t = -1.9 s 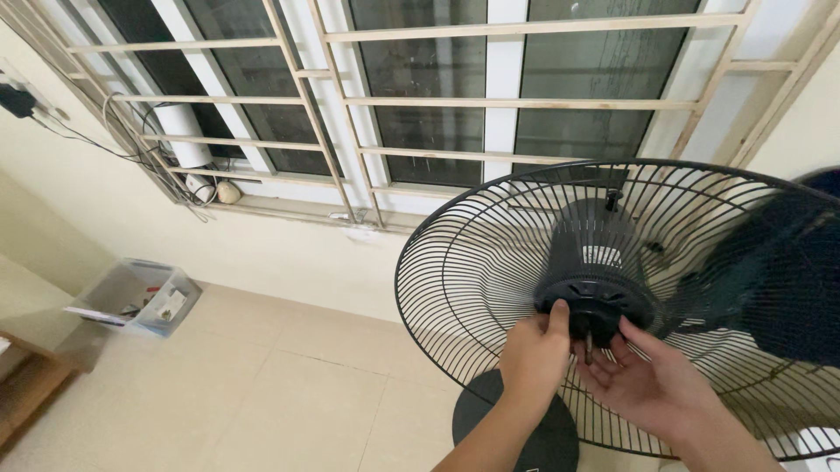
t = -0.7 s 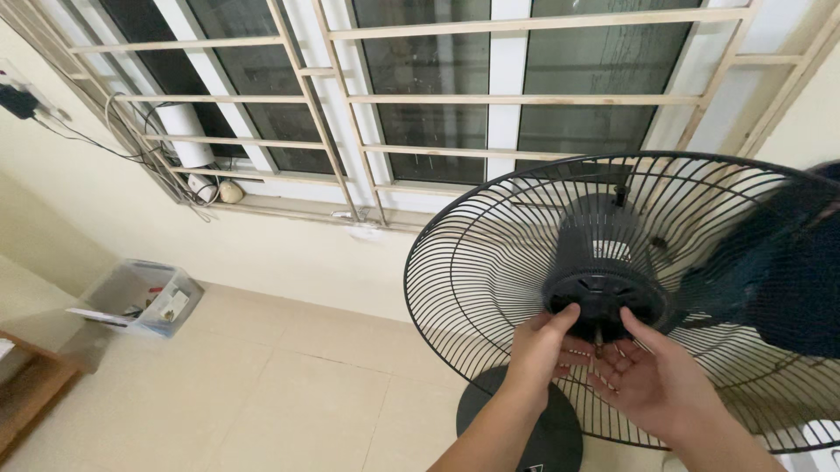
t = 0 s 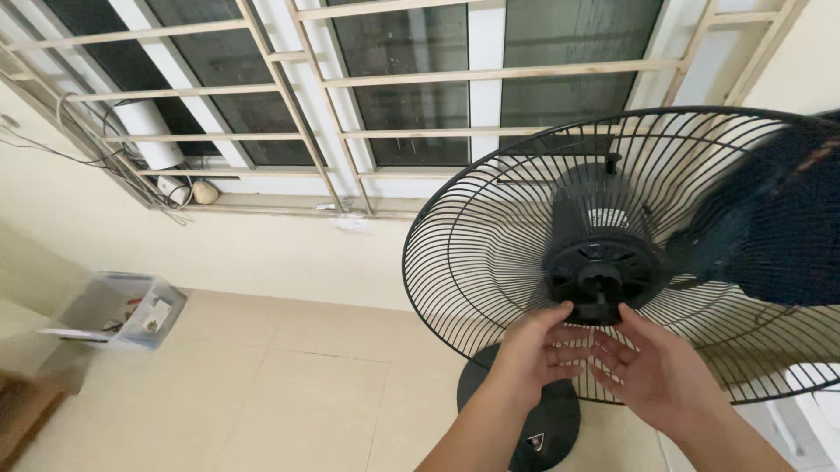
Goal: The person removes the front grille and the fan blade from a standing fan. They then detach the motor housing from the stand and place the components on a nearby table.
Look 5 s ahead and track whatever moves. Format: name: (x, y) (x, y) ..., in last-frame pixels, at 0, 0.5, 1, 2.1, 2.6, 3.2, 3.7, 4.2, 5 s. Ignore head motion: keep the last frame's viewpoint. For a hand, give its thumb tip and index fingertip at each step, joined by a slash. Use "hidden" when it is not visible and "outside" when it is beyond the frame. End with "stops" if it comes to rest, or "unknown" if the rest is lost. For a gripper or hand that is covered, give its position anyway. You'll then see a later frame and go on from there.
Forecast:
black plastic locking ring: (593, 312) (599, 328) (658, 350) outside outside outside outside outside outside
left hand: (565, 304)/(575, 315) (568, 323)/(571, 320) (574, 327)/(594, 328) outside outside outside outside outside outside
right hand: (633, 310)/(615, 323) (638, 320)/(617, 326) (692, 342)/(667, 343) outside outside unknown

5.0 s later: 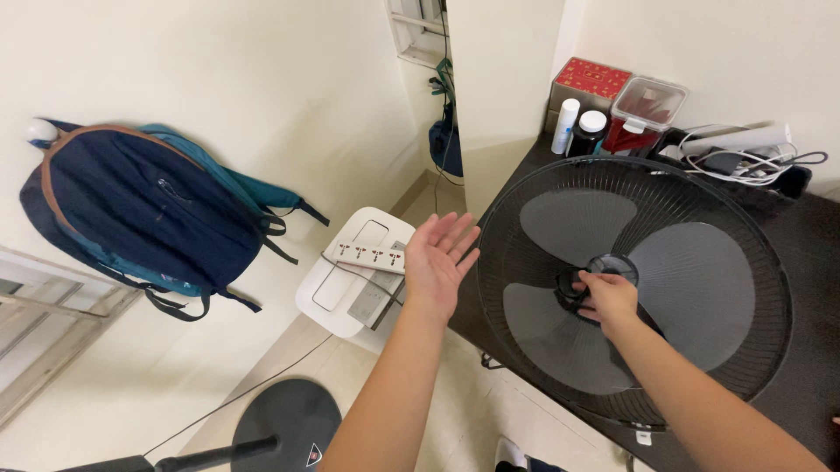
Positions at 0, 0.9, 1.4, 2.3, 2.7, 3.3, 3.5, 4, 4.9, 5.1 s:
left hand: (431, 220)/(454, 216) (353, 242)/(378, 235) (301, 288)/(327, 274) outside outside outside outside outside outside outside
right hand: (583, 274)/(585, 278) (577, 289)/(586, 289) (578, 275)/(586, 276) (278, 350)/(289, 340) outside/(83, 456) outside outside outside outside outside

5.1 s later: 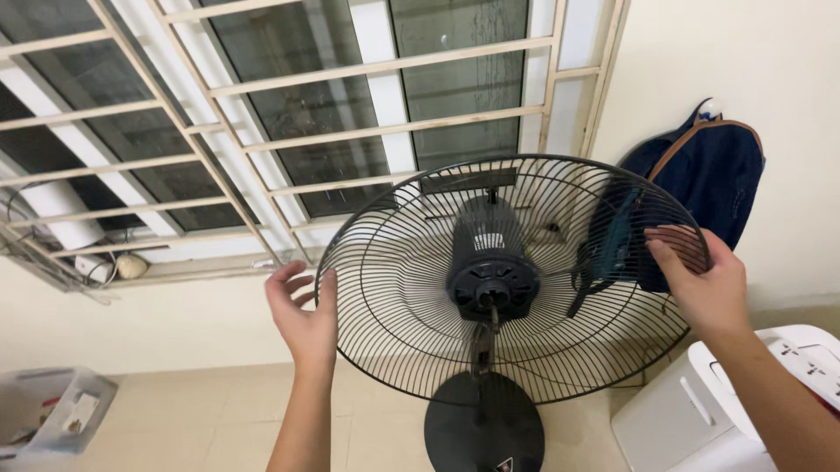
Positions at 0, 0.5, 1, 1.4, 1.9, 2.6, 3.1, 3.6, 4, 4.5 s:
black wire rear fan grille: (492, 287) (494, 287) (488, 285) (487, 284) (489, 284) (489, 282) (493, 288) (496, 297) (501, 305) (511, 324)
left hand: (331, 273)/(297, 266) (337, 267)/(331, 248) (336, 265)/(343, 259) (336, 262)/(345, 259) (339, 263)/(347, 261) (335, 265)/(345, 263) (335, 270)/(345, 268) (332, 278)/(340, 275) (332, 284)/(341, 282) (332, 303)/(343, 299)
right hand: (656, 243)/(660, 232) (656, 256)/(645, 248) (649, 258)/(637, 251) (646, 256)/(632, 248) (651, 253)/(638, 247) (653, 256)/(642, 251) (658, 262)/(645, 255) (667, 268)/(654, 260) (676, 278)/(663, 271) (705, 307)/(697, 299)

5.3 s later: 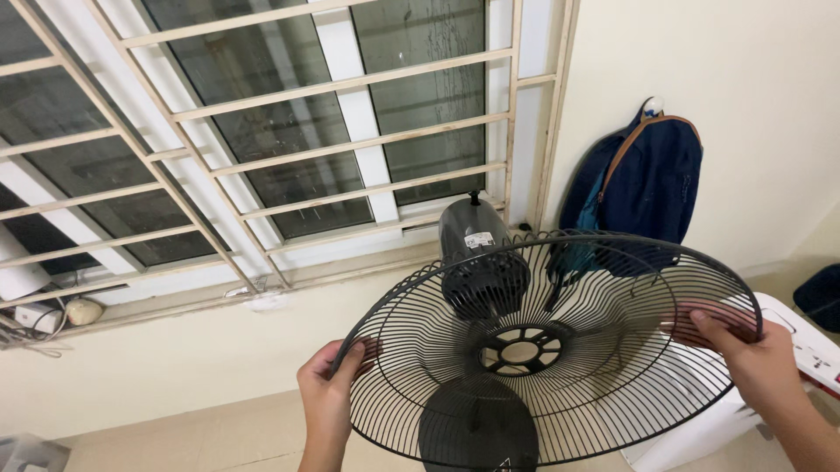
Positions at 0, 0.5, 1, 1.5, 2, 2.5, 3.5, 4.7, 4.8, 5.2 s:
black wire rear fan grille: (520, 350) (529, 353) (557, 357) (675, 386) outside outside outside outside outside outside
left hand: (359, 347)/(366, 344) (371, 333)/(377, 329) (393, 325)/(400, 321) (480, 334)/(487, 330) (615, 352)/(616, 353) (747, 351)/(744, 362) outside outside outside outside
right hand: (700, 319)/(693, 316) (726, 338)/(723, 329) (774, 352)/(766, 347) outside outside outside unknown

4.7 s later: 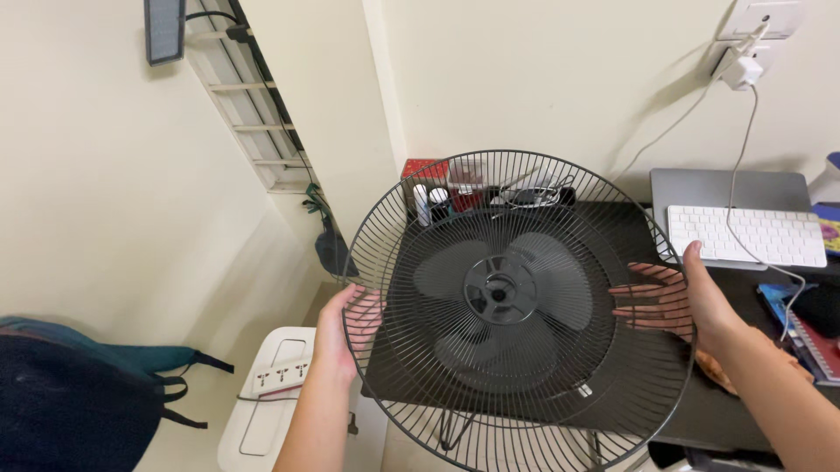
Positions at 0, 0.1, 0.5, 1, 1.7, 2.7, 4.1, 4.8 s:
black wire rear fan grille: (500, 290) (504, 282) (510, 273) (505, 270) (502, 277) (491, 274) (491, 274) hidden
left hand: (351, 286)/(369, 294) (358, 281)/(379, 288) (385, 269)/(401, 278) (397, 262)/(408, 269) (399, 277)/(402, 274) (384, 268)/(369, 268) outside outside
right hand: (698, 239)/(628, 270) (692, 231)/(626, 262) (672, 229)/(622, 258) (645, 239)/(609, 261) (622, 241)/(601, 264) (619, 242)/(627, 242) (367, 298)/(361, 281) outside

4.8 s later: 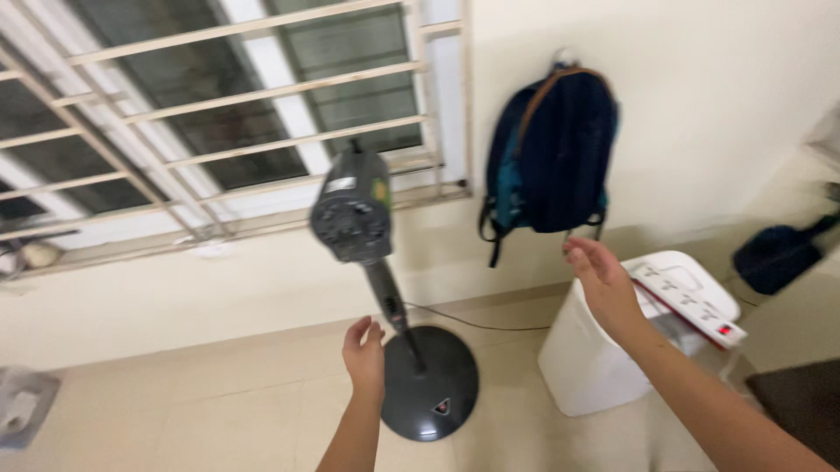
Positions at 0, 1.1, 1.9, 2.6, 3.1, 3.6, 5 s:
dark grey fan motor housing: (353, 206) (362, 203) (365, 199) (360, 198) (356, 196) (355, 197) (394, 222)
left hand: (375, 325)/(370, 319) (320, 194)/(347, 203) (332, 180)/(371, 203) (333, 182)/(367, 200) (327, 178)/(361, 194) (326, 180)/(351, 201) (381, 271)/(373, 263)
right hand: (577, 254)/(569, 242) (437, 177)/(443, 192) (395, 170)/(380, 202) (380, 171)/(375, 188) (381, 171)/(373, 192) (383, 166)/(368, 190) (430, 243)/(416, 253)

